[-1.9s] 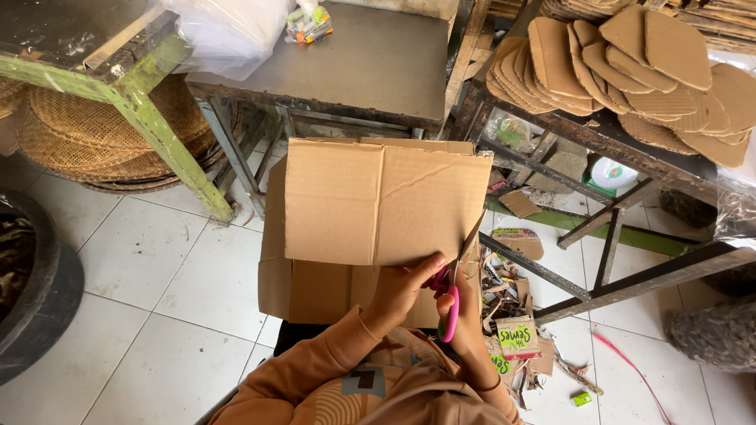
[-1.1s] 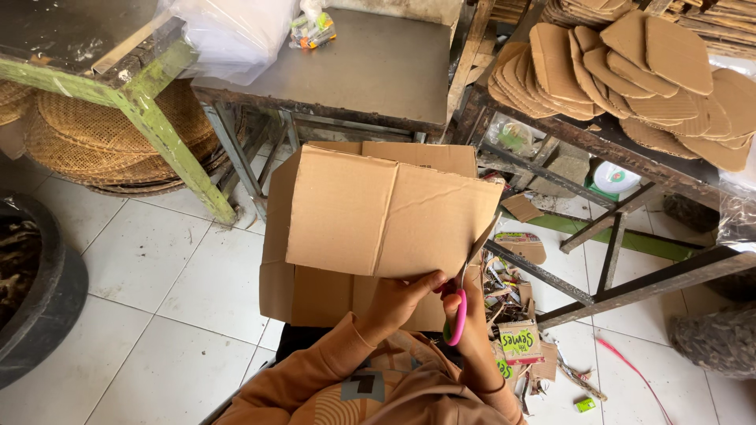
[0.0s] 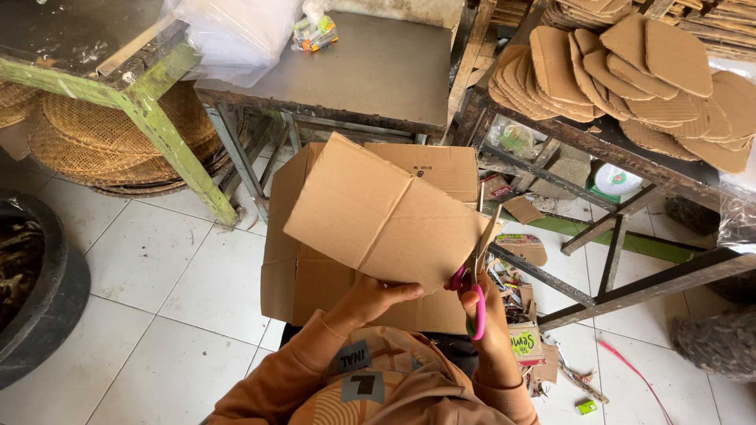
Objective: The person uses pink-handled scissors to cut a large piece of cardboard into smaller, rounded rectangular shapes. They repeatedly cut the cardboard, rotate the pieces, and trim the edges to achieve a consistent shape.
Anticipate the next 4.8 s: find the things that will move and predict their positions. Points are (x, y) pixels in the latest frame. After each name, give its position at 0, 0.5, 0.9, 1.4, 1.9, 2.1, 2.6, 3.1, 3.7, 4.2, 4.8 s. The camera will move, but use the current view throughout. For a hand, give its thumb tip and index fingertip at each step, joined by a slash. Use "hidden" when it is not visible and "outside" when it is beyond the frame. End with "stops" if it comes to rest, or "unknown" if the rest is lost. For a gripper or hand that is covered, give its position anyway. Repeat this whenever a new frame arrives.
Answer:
pink-handled scissors: (475, 274) (507, 259) (476, 282) (465, 283) (469, 291) (468, 285) (446, 296) (445, 293) (456, 298) (462, 294) (473, 282)
small creased brown cardboard piece: (387, 220) (394, 208) (371, 200) (378, 212) (379, 205) (397, 187) (390, 196) (395, 215) (414, 237) (417, 247) (426, 254)
left hand: (420, 289)/(420, 277) (406, 288)/(406, 256) (399, 275)/(404, 266) (403, 287)/(409, 275) (383, 285)/(387, 278) (373, 243)/(373, 248) (343, 204)/(348, 208) (349, 213)/(352, 217) (365, 232)/(363, 235) (369, 243)/(366, 244) (377, 251)/(372, 251)
right hand: (473, 301)/(455, 282) (492, 285)/(483, 272) (461, 311)/(457, 277) (448, 305)/(453, 297) (459, 319)/(452, 296) (450, 306)/(453, 303) (425, 317)/(434, 300) (425, 316)/(436, 309) (444, 314)/(437, 294) (452, 306)/(450, 307) (462, 296)/(457, 301)

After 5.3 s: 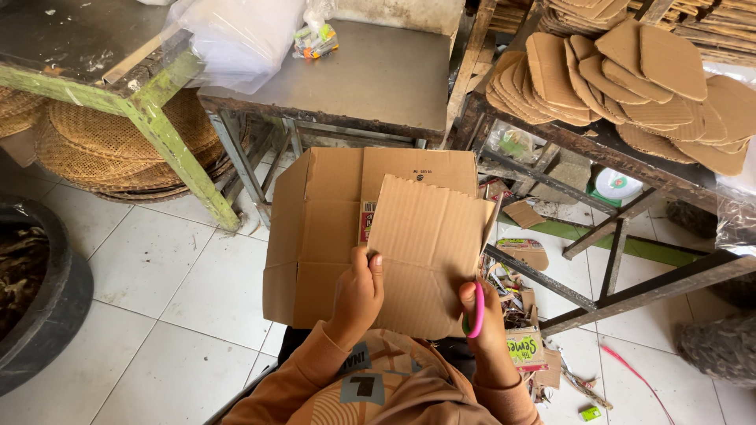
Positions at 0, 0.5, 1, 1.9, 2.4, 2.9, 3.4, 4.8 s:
pink-handled scissors: (478, 275) (484, 278) (485, 292) (540, 283) (467, 294) (447, 300) (449, 299) (470, 302)
small creased brown cardboard piece: (425, 257) (427, 264) (401, 253) (460, 230) (385, 214) (375, 216) (369, 228) (380, 237)
left hand: (380, 258)/(373, 254) (380, 253)/(375, 247) (370, 227)/(364, 222) (418, 284)/(428, 254) (402, 256)/(406, 251) (401, 255)/(404, 250) (406, 267)/(413, 262) (405, 278)/(414, 277)
right hand: (470, 288)/(466, 299) (480, 293)/(466, 296) (467, 308)/(472, 307) (500, 280)/(503, 281) (454, 307)/(444, 287) (432, 325)/(423, 302) (436, 318)/(432, 323) (460, 320)/(444, 312)

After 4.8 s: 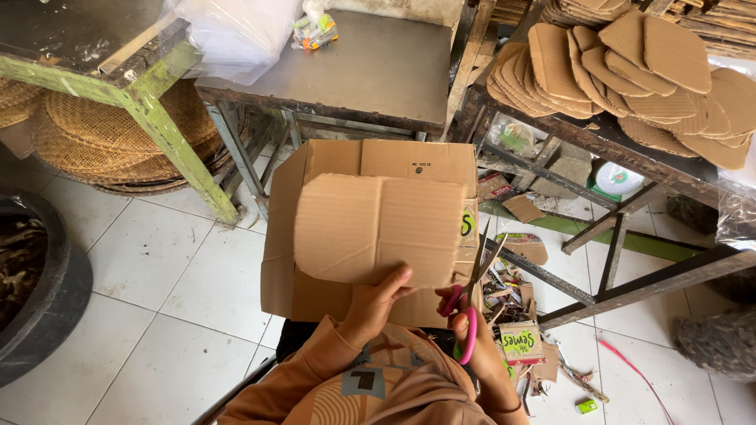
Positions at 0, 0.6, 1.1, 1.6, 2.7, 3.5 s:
pink-handled scissors: (469, 295) (455, 305) (467, 298) (467, 301) (479, 289) (473, 305)
small creased brown cardboard piece: (379, 230) (383, 238) (396, 241) (398, 238) (407, 247) (396, 230)
left hand: (404, 272)/(413, 271) (410, 278)/(415, 278) (421, 287)/(420, 285) (420, 286)/(421, 285) (418, 296)/(418, 291) (376, 275)/(388, 246)
right hand: (459, 313)/(443, 305) (437, 320)/(433, 312) (459, 314)/(439, 309) (452, 315)/(448, 317) (474, 303)/(457, 312) (456, 326)/(453, 331)

